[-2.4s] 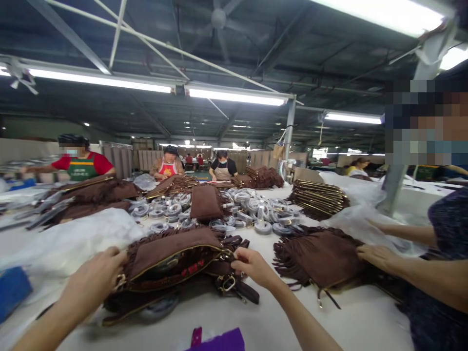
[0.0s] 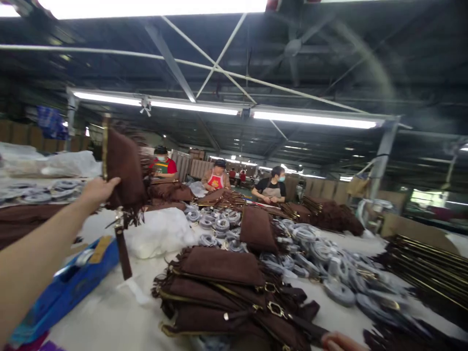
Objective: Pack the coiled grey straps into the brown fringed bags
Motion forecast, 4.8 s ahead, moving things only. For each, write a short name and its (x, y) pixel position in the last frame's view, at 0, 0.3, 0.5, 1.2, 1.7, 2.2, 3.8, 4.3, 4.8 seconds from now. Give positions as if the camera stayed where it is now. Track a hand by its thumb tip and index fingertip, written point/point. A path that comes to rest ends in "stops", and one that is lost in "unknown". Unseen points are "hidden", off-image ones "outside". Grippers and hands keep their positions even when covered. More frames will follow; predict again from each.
brown fringed bag: (219, 266) (219, 266) (226, 265) (241, 277) (238, 276) (227, 279) (236, 279) (247, 290) (241, 288)

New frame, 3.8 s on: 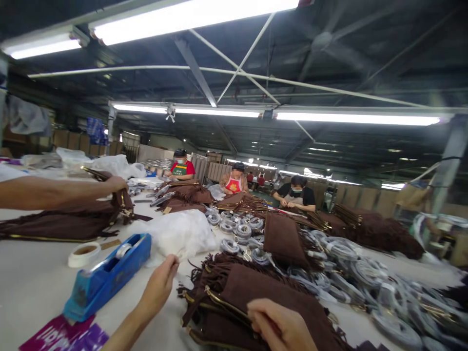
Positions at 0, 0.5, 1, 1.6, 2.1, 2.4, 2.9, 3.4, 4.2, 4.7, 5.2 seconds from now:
brown fringed bag: (267, 292) (278, 307) (271, 303) (273, 308) (281, 313) (280, 311) (262, 299) (271, 302) (258, 295) stops
small white wrapping scrap: hidden (202, 268) (199, 273) (201, 281) (203, 283) (202, 281) (161, 301) hidden hidden hidden hidden
left hand: (177, 263)/(177, 272) (191, 277)/(188, 287) (191, 277)/(194, 286) (187, 283)/(191, 293) (186, 283)/(192, 292) (186, 284)/(190, 293) (158, 266)/(164, 266) outside (269, 254)/(265, 253) (269, 251)/(262, 248) (250, 228)/(267, 241)
right hand: (248, 303)/(242, 308) (215, 263)/(211, 266) (209, 272)/(202, 272) (215, 284)/(213, 283) (221, 292)/(217, 283) (225, 294)/(218, 285) (301, 304)/(288, 294) outside (377, 350)/(356, 340) unknown

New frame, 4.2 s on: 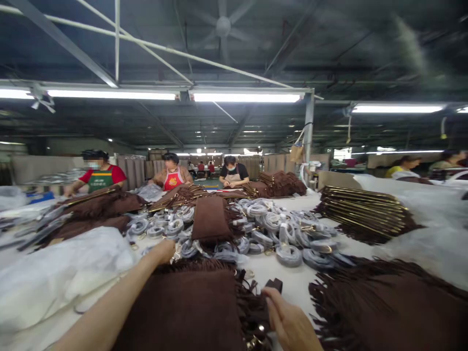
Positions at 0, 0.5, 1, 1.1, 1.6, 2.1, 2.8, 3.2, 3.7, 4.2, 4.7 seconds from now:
coiled grey strap: hidden hidden (127, 266) (112, 289) hidden hidden hidden hidden outside hidden outside
thin plastic tag fastener: hidden hidden hidden (196, 313) outside outside outside outside hidden hidden hidden
left hand: (185, 251)/(183, 251) (188, 246)/(184, 245) (104, 248)/(136, 253) (82, 273)/(120, 270) unknown

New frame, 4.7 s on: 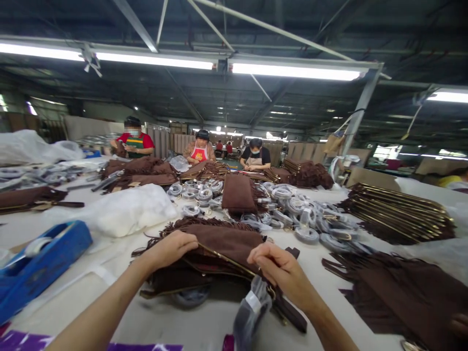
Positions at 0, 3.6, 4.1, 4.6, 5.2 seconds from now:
coiled grey strap: (252, 312) (271, 323) (273, 330) (272, 330) (275, 304)
right hand: (255, 258)/(252, 267) (260, 248)/(257, 255) (260, 257)/(262, 263) (258, 251)/(251, 253) (279, 241)/(275, 238)

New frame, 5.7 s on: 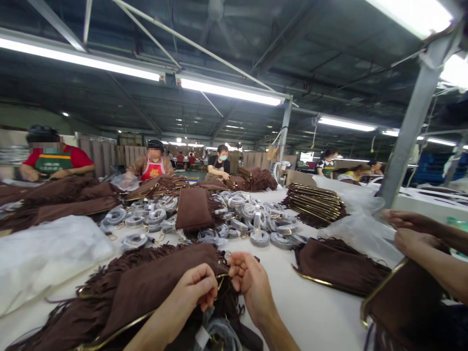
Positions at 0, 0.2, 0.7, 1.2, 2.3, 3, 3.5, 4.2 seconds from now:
brown fringed bag: (154, 285) (155, 285) (149, 287) (151, 287) (155, 287) (174, 284) (165, 285) (160, 283)
coiled grey strap: (217, 337) (216, 337) (217, 340) (217, 343) (218, 348) outside outside hidden
left hand: (219, 280)/(214, 291) (222, 281)/(215, 293) (216, 267)/(210, 280) (217, 275)/(214, 284) (212, 278)/(212, 291) (163, 269)/(164, 277) (131, 316)/(167, 275) (135, 286)/(143, 294)
right hand: (245, 254)/(233, 257) (224, 267)/(219, 266) (225, 268)/(220, 270) (218, 272)/(217, 279) (219, 279)/(214, 290) outside outside (174, 286)/(163, 283)

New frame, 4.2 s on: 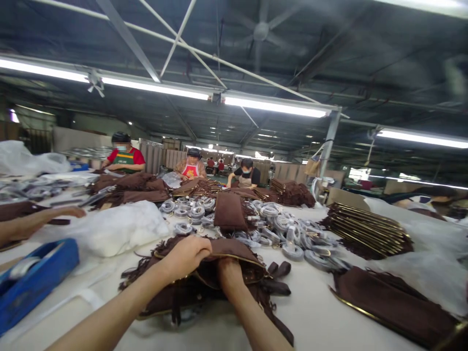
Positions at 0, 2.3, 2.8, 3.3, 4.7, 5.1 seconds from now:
brown fringed bag: (216, 256) (197, 218) (216, 225) hidden (282, 237) (283, 236)
left hand: (205, 251)/(208, 258) (178, 211)/(185, 211) (211, 208)/(213, 209) unknown

